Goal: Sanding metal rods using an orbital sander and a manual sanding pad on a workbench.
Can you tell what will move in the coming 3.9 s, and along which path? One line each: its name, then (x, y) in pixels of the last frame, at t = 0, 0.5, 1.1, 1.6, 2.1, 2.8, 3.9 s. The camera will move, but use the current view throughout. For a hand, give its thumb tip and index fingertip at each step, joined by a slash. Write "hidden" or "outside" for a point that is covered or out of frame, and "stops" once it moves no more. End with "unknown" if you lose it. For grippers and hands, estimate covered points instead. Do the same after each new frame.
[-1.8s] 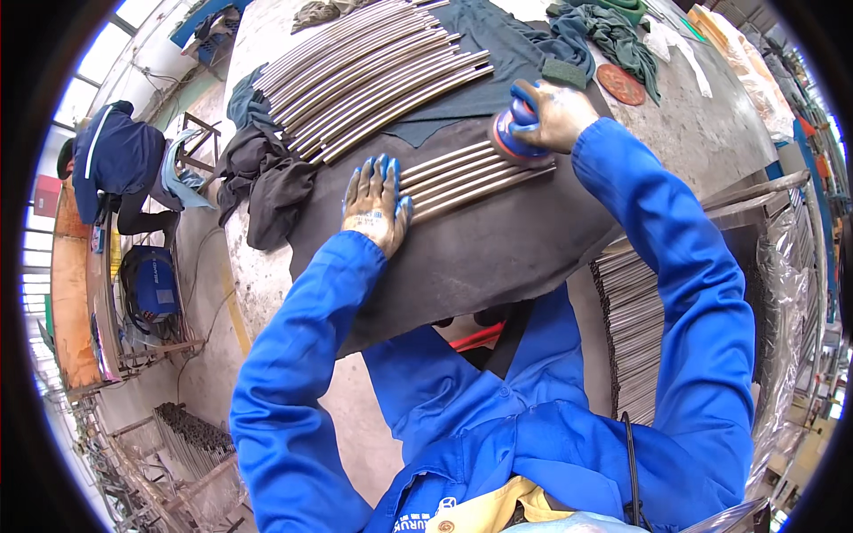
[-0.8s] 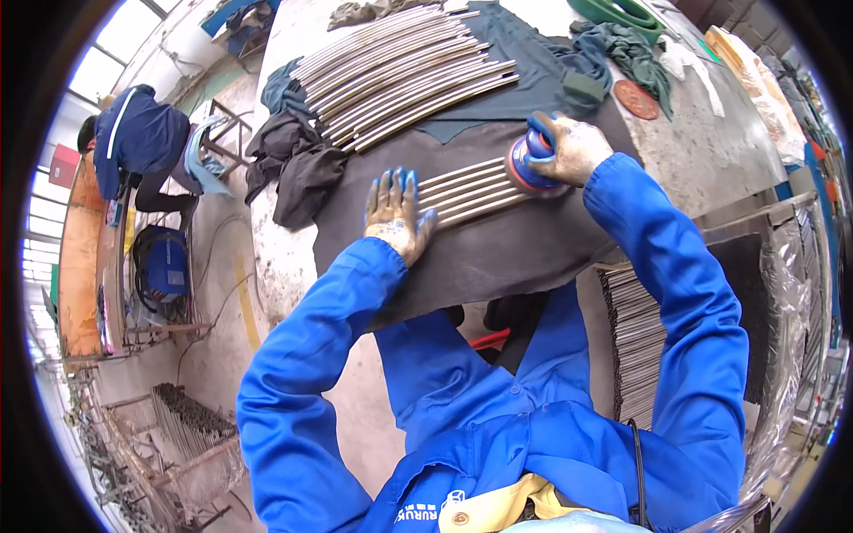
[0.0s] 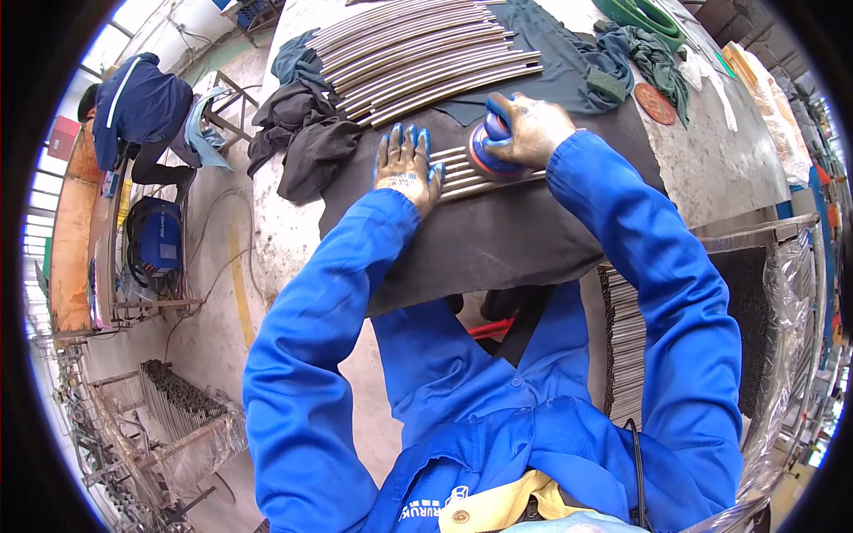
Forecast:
blue and orange orbital sander: (497, 144) (537, 156) (538, 143) (545, 129) (545, 131) (567, 149) (635, 171)
small bunch of metal rods: (464, 171) (469, 170) (476, 170) (481, 163) (481, 166) (486, 174) (500, 167)
right hand: (497, 148)/(498, 107) (540, 158)/(543, 119) (534, 143)/(538, 103) (542, 128)/(546, 91) (551, 134)/(552, 96) (570, 149)/(570, 109) (642, 182)/(653, 145)

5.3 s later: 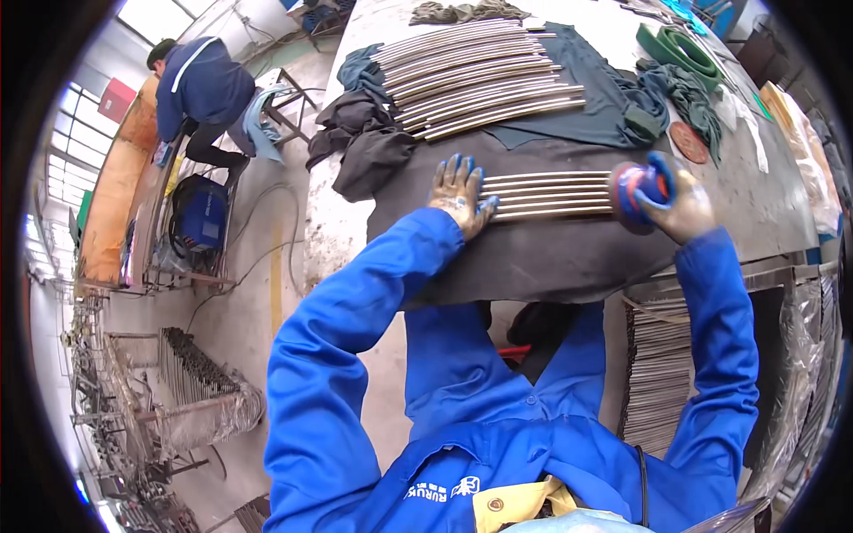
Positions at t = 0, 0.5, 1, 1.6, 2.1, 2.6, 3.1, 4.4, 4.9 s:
blue and orange orbital sander: (638, 195) (532, 171) (546, 175) (546, 186) (547, 166) (582, 167) hidden (621, 167) (661, 172)
small bunch of metal rods: (536, 196) (528, 191) (527, 195) (533, 202) (531, 198) (529, 194) (525, 193) (538, 187) (561, 192)
left hand: (488, 201)/(475, 168) (483, 183)/(474, 151) (484, 187)/(475, 155) (487, 204)/(482, 168) unknown
right hand: (640, 196)/(650, 156) (530, 173)/(535, 139) (547, 176)/(552, 141) (547, 189)/(548, 152) (544, 168)/(551, 132) (582, 166)/(590, 135) unknown

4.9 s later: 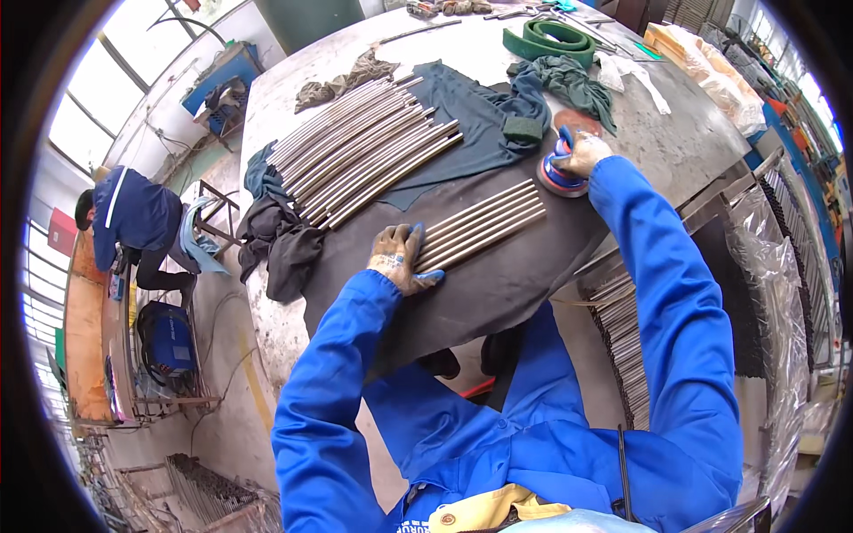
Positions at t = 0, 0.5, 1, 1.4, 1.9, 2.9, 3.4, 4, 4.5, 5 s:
small bunch of metal rods: (469, 229) (437, 254) (424, 265) (423, 265) (430, 261) (434, 266) (435, 268) (446, 269) stops
dark gray wiping rag: (293, 260) (293, 260) (293, 260) (307, 252) (471, 221) (522, 196) (487, 212) (455, 229) (525, 199) (426, 245)
left hand: (434, 275)/(421, 225) (395, 301)/(376, 260) (354, 261)/(331, 243) (322, 265)/(292, 242) (393, 288)/(374, 250) unknown
right hand: (561, 159)/(568, 131) (544, 166)/(546, 133) (489, 225)/(487, 187) (413, 251)/(400, 206) (491, 233)/(472, 198) (533, 214)/(527, 192) (493, 225)/(484, 196) (468, 251)/(454, 228) (541, 209)/(531, 187) (428, 269)/(425, 256)

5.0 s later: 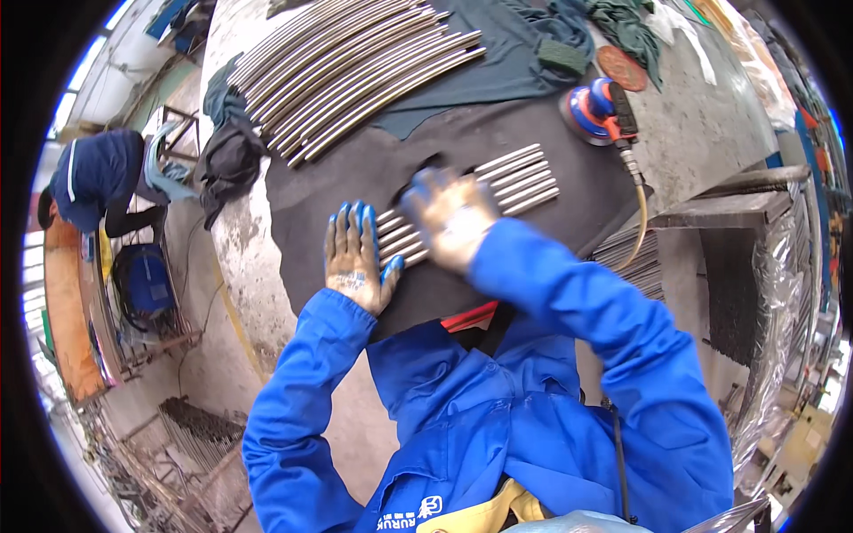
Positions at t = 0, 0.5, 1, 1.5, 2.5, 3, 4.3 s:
dark gray wiping rag: (426, 187) (551, 159) (587, 178) (582, 187) (485, 162) (408, 211) (374, 320)
right hand: (428, 215)/(425, 198) (546, 183)/(546, 166) (585, 229)/(583, 184) (588, 218)/(590, 172) (506, 199)/(493, 165) (422, 240)/(411, 220) (489, 258)/(476, 176)

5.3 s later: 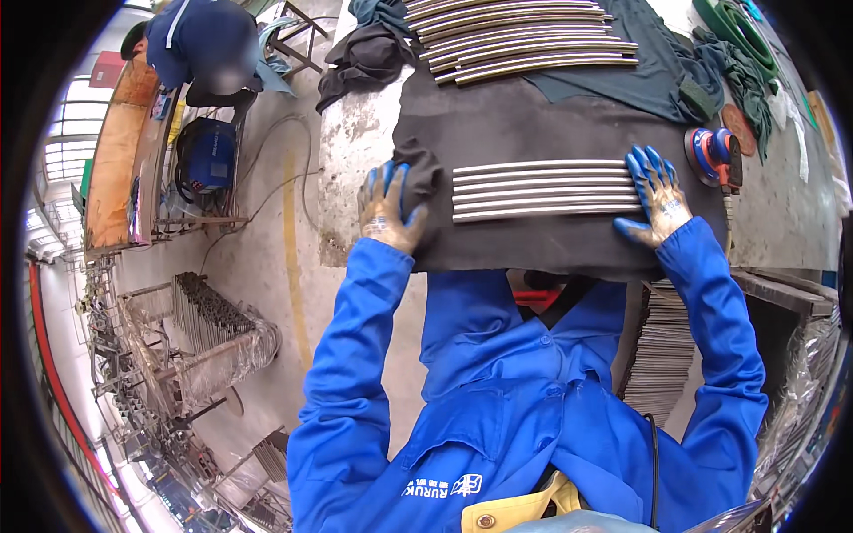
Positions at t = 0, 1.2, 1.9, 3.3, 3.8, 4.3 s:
dark gray wiping rag: (413, 180) (544, 187) (410, 193) (422, 166) (398, 180) (398, 180)
left hand: (435, 215)/(410, 167) (553, 220)/(566, 174) (426, 227)/(414, 187) (446, 197)/(434, 156) (486, 243)/(477, 197) (543, 250)/(539, 206)
right hand: (627, 222)/(631, 158) (622, 233)/(629, 167) (628, 234)/(631, 167) (628, 237)/(633, 172) (630, 219)/(645, 168) (656, 195)/(668, 190)

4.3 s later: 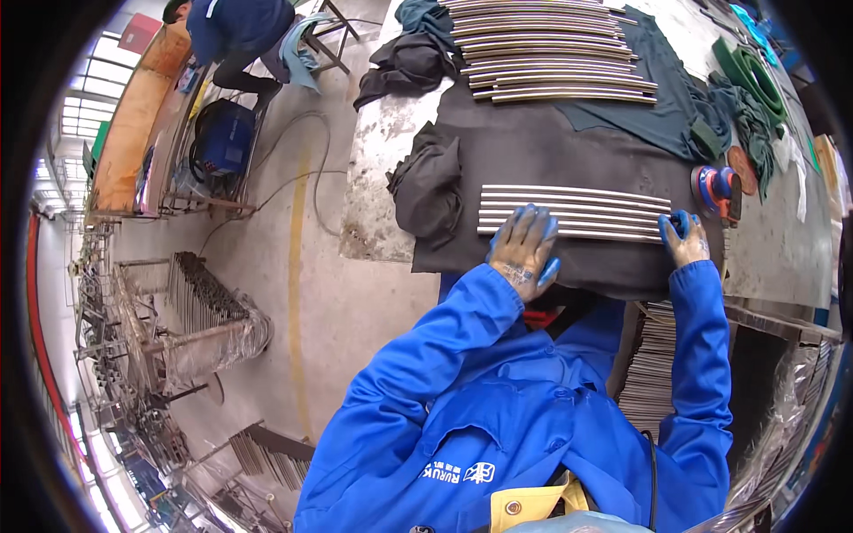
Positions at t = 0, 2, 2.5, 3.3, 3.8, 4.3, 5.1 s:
small bunch of metal rods: (576, 213) (631, 178) stops
single metal rod: hidden (542, 260) (578, 295) (561, 295) stops
green sanding pad: (705, 139) (706, 133) (747, 238) (589, 315) (636, 268) stops
left hand: (553, 265)/(554, 223) (550, 307)/(572, 309) (523, 352)/(524, 329) (498, 350)/(493, 331) (506, 346)/(499, 326) (504, 343)/(494, 326) (494, 341)/(495, 326)
right hand: (660, 223)/(671, 221) (695, 137)/(699, 118) (713, 241)/(741, 211) (570, 338)/(585, 301) (604, 297)/(624, 263) (602, 300)/(620, 266) (608, 296)/(626, 265)

